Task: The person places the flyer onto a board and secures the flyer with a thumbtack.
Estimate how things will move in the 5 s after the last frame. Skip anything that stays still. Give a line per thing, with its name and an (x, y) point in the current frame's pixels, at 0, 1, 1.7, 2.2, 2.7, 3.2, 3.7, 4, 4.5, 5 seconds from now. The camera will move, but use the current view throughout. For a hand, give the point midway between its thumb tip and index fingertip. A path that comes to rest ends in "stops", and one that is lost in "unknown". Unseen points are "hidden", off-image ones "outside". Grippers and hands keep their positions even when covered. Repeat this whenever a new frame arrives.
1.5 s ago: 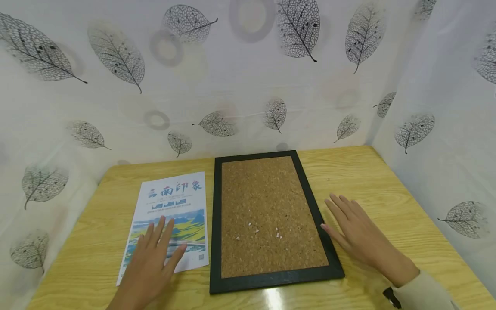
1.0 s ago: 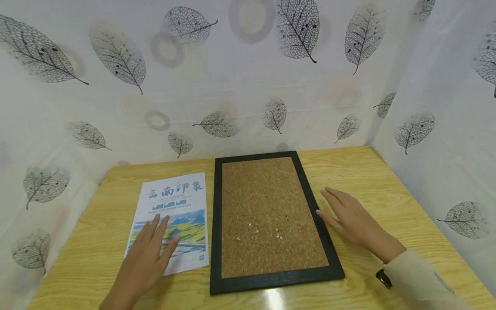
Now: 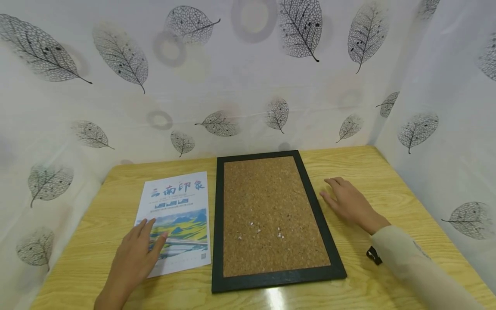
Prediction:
colorful landscape flyer: (171, 222) (171, 222) (171, 222) (172, 222) (173, 221) (173, 221) (172, 217) (172, 211) (180, 205) (203, 199)
left hand: (159, 227) (145, 232) (141, 237) (138, 243) (135, 246) (130, 246) (125, 238) (123, 234) (133, 228) (160, 219)
right hand: (324, 188) (328, 181) stops

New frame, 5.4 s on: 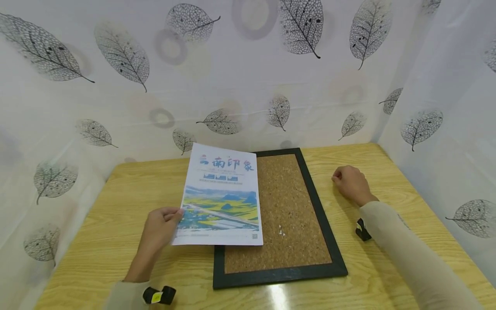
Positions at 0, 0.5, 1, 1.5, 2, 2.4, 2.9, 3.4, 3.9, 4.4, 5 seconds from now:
colorful landscape flyer: (221, 194) (241, 194) (253, 195) (259, 198) (263, 202) stops
small thumbtack: (333, 177) (333, 176) (333, 177) (333, 176) (333, 177) (329, 174) (319, 172) (305, 173) (287, 174) (276, 174) (266, 171)
left hand: (181, 212) (203, 208) (216, 208) (224, 212) (230, 218) (231, 220) stops
right hand: (333, 179) (334, 179) (333, 179) (333, 179) (333, 178) (331, 175) (321, 173) (306, 175) (289, 176) (276, 175) (265, 173)

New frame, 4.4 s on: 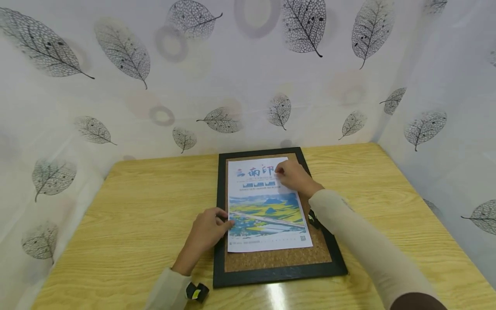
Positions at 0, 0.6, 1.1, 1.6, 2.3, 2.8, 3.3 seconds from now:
small thumbtack: (276, 173) (267, 170) (263, 167) stops
right hand: (276, 173) (266, 171) (262, 167) stops

